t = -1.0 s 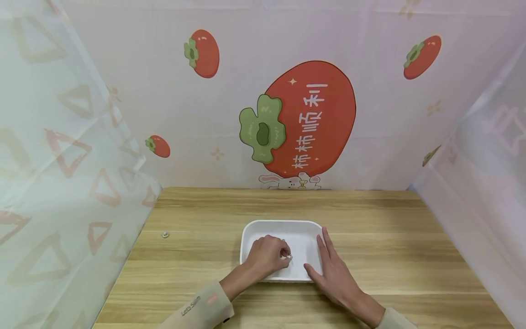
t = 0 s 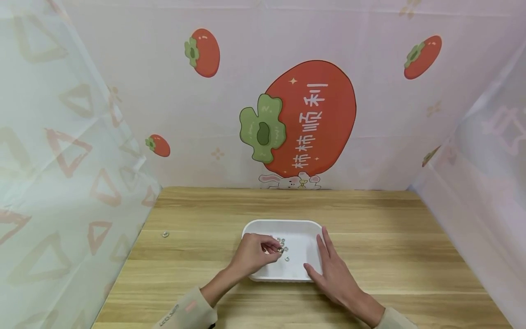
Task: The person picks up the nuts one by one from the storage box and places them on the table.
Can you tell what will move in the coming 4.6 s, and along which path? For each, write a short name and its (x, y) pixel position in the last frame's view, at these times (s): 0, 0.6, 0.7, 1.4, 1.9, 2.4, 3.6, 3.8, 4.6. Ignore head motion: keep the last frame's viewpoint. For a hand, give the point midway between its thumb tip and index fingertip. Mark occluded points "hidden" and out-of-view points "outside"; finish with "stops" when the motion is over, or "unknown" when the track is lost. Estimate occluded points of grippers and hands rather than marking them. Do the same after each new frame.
dark metal hex nut: (280, 250) (266, 245) (261, 243) (242, 237) (227, 233) (216, 228) (185, 225) (182, 223) (174, 226)
left hand: (277, 254) (263, 250) (258, 248) (238, 242) (224, 237) (212, 231) (180, 227) (178, 226) (169, 229)

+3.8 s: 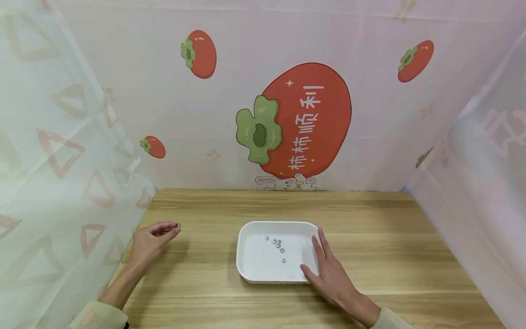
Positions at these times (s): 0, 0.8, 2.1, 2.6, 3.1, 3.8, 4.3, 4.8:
dark metal hex nut: (178, 225) (170, 228) (175, 237) (175, 239) (174, 238) hidden hidden hidden
left hand: (173, 228) (164, 231) (168, 241) (169, 241) (168, 241) (183, 233) (193, 231) (204, 230)

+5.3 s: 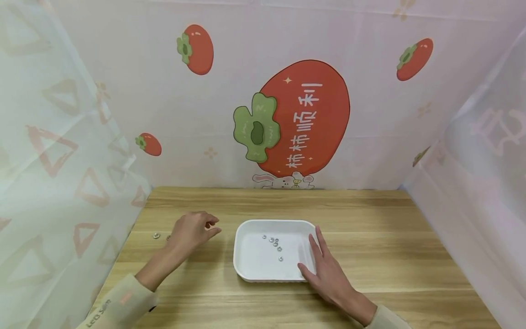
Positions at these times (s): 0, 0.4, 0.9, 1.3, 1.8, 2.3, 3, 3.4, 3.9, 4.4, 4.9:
left hand: (213, 228) (227, 231) (243, 237) (256, 243) (270, 251) (275, 259) stops

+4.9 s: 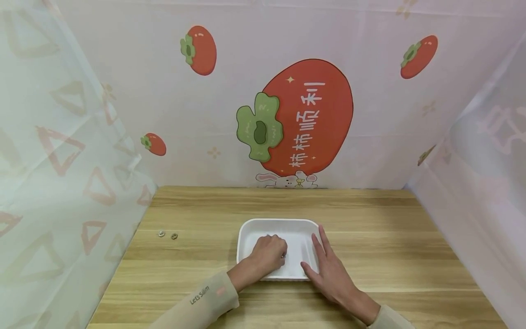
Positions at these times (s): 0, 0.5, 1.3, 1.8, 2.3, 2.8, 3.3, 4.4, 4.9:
small silver hex nut: (283, 256) (284, 255) (280, 246) (276, 242) (266, 236) (250, 230) (226, 227) (189, 224) (180, 227)
left hand: (276, 260) (279, 258) (275, 250) (271, 245) (261, 239) (247, 233) (222, 230) (184, 228) (175, 232)

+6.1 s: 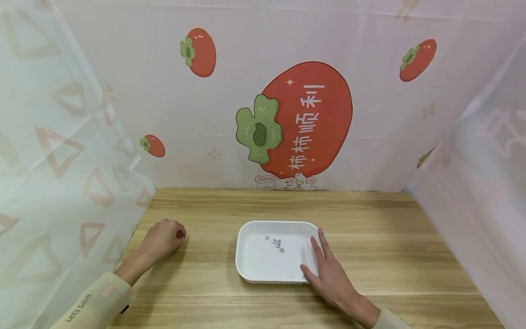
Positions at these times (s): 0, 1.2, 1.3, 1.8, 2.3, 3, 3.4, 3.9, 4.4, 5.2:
left hand: (177, 240) (178, 244) (177, 244) (182, 237) (200, 230) (226, 225) (240, 227) (254, 230) (265, 236) (274, 248)

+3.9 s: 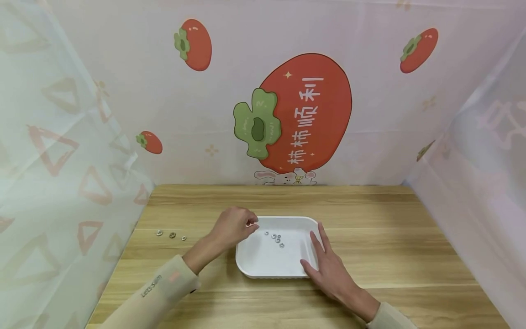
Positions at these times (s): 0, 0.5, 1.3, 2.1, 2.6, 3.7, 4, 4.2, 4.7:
left hand: (253, 226) (264, 232) (273, 244) stops

